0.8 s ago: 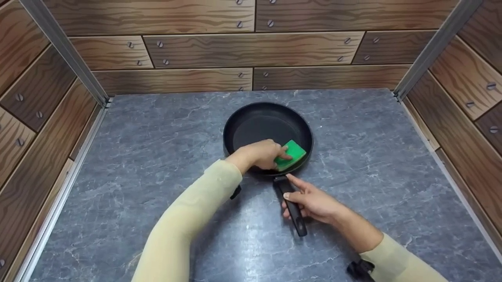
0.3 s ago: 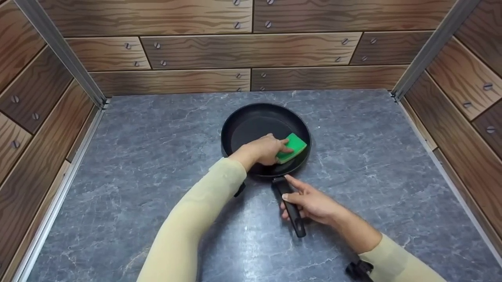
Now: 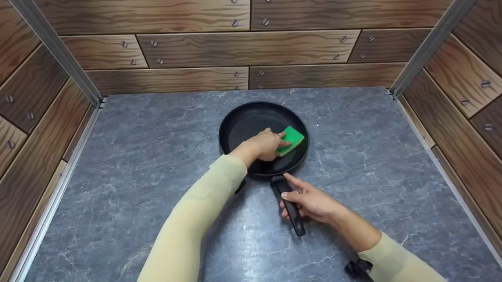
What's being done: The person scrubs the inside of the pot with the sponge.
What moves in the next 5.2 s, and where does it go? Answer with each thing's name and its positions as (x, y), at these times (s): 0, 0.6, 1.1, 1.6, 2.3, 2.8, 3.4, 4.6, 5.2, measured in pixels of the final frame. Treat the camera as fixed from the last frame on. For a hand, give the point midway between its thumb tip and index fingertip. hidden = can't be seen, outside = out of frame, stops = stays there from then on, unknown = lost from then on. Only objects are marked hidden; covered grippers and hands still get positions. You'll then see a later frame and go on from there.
green sponge: (289, 140) (282, 130) (272, 126) (260, 123) (249, 125) (244, 129) (244, 134) (259, 148) (275, 154)
left hand: (293, 152) (288, 143) (280, 137) (269, 135) (257, 137) (254, 141) (252, 146) (267, 160) (281, 166)

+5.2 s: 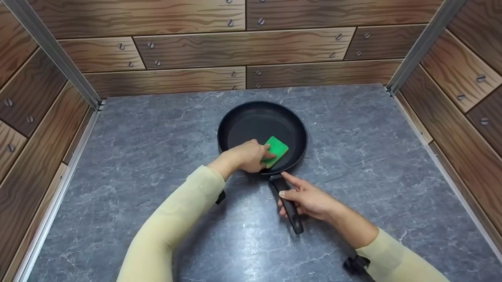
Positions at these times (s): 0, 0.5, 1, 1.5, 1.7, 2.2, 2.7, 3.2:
green sponge: (273, 152) (283, 150) (284, 144) (276, 134) (271, 131) (258, 130) (250, 134) (247, 135)
left hand: (279, 164) (289, 162) (290, 155) (282, 146) (277, 143) (266, 142) (260, 144) (258, 147)

